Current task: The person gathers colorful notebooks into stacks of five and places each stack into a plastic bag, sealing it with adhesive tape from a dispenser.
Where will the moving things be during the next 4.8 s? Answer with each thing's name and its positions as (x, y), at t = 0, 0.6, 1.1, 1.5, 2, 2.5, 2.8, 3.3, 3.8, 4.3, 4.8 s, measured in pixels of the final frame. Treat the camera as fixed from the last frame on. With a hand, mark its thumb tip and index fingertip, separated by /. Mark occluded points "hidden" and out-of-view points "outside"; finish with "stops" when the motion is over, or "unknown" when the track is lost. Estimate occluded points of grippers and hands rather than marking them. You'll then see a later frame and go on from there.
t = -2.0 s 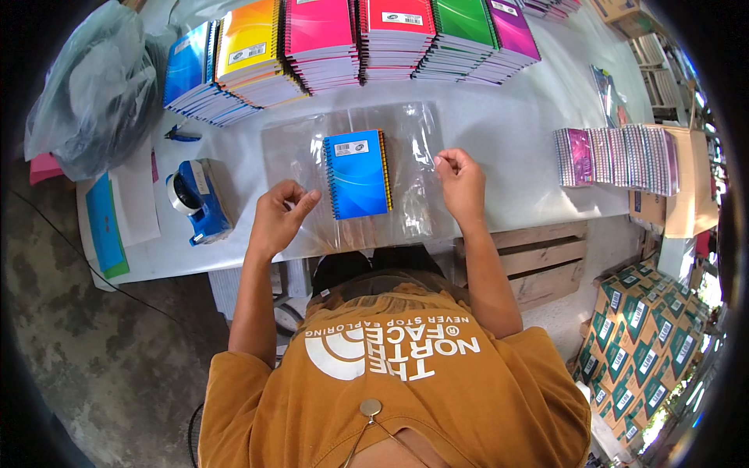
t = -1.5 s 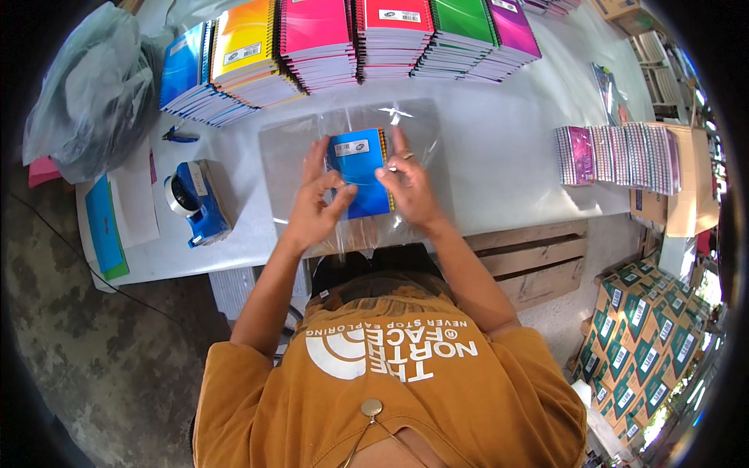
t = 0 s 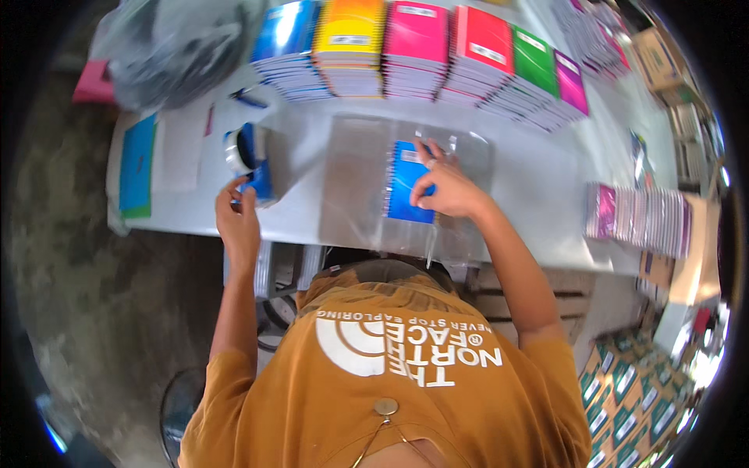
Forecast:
stack of spiral notebooks with blue cover: (413, 183) (409, 184) (410, 182) (414, 166) (410, 153) (412, 151) (420, 151) (406, 150) stops
clear plastic wrapper: (415, 193) (408, 193) (410, 193) (413, 179) (411, 156) (412, 154) (421, 152) (406, 155) (408, 157) (406, 156) (411, 151)
blue tape dispenser: (249, 163) (249, 163) (249, 163) (249, 163) (249, 163) (249, 163) (249, 163) (249, 163) (254, 169) (296, 159) (296, 159)
left hand: (249, 189)/(245, 181) (234, 228)/(236, 228) (393, 183)/(362, 173) (399, 172)/(378, 129) (409, 171)/(405, 143) (420, 146)/(385, 91) (414, 138)/(423, 122) (220, 187)/(211, 181) (227, 206)/(243, 198) (236, 186)/(234, 190) (401, 142)/(415, 170)
right hand: (426, 206)/(417, 201) (417, 204)/(410, 151) (412, 209)/(407, 149) (426, 177)/(462, 133) (427, 138)/(447, 113) (411, 170)/(409, 141) (419, 157)/(440, 129) (415, 164)/(411, 164) (425, 161)/(422, 161) (416, 164)/(414, 165) (415, 167)/(417, 165)

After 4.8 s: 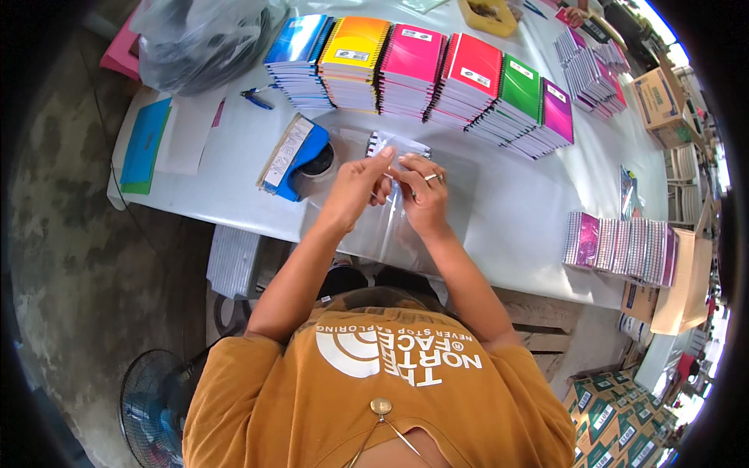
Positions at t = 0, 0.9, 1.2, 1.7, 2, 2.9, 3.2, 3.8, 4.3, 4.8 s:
stack of spiral notebooks with blue cover: (396, 159) (393, 159) (385, 160) (382, 158) (387, 177) (393, 159) (389, 158) (389, 155) (395, 152) (384, 148)
clear plastic wrapper: (396, 161) (392, 164) (384, 167) (377, 165) (387, 177) (393, 159) (389, 158) (388, 158) (394, 154) (386, 149)
blue tape dispenser: (297, 158) (299, 155) (300, 156) (259, 150) stops
left hand: (386, 151)/(397, 179) (330, 172)/(312, 172) (293, 170)/(272, 142) (231, 160)/(232, 154) (373, 195)/(366, 136) (377, 175)/(373, 129) (369, 166)/(367, 144) (380, 156)/(369, 116) (394, 144)/(396, 133) (385, 167)/(396, 159)
right hand: (398, 178)/(400, 175) (404, 177)/(396, 157) (400, 153)/(400, 132) (380, 160)/(403, 119) (396, 195)/(425, 146) (383, 173)/(415, 139) (402, 145)/(416, 134) (382, 182)/(387, 154) (384, 174)/(383, 158) (390, 167)/(398, 146)

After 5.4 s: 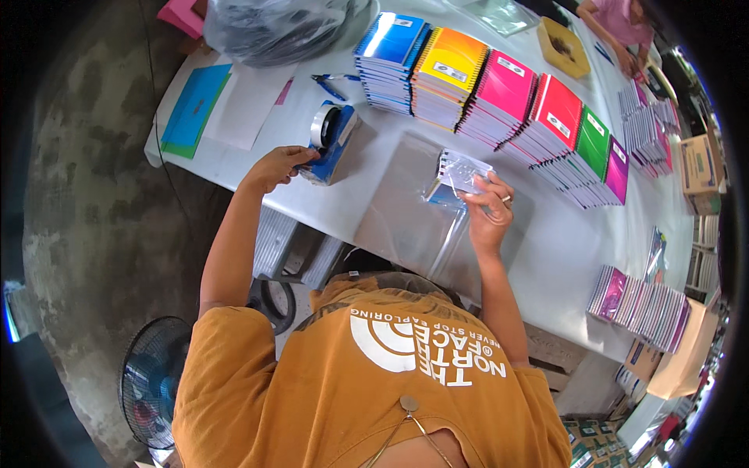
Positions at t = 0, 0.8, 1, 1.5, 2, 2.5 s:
stack of spiral notebooks with blue cover: (461, 180) (465, 186) (464, 186) (498, 228) (627, 305) (630, 307)
clear plastic wrapper: (461, 181) (466, 186) (464, 188) (498, 228) (627, 305) (630, 307)
left hand: (310, 152)/(315, 159) (461, 195)/(449, 216) (454, 202)/(442, 221) (454, 225)/(483, 189) (601, 280)/(625, 292) (598, 189)/(610, 179)
right hand: (461, 195)/(468, 196) (459, 202)/(467, 190) (459, 204)/(458, 180) (490, 251)/(509, 217) (597, 322)/(616, 317) (601, 286)/(615, 281)

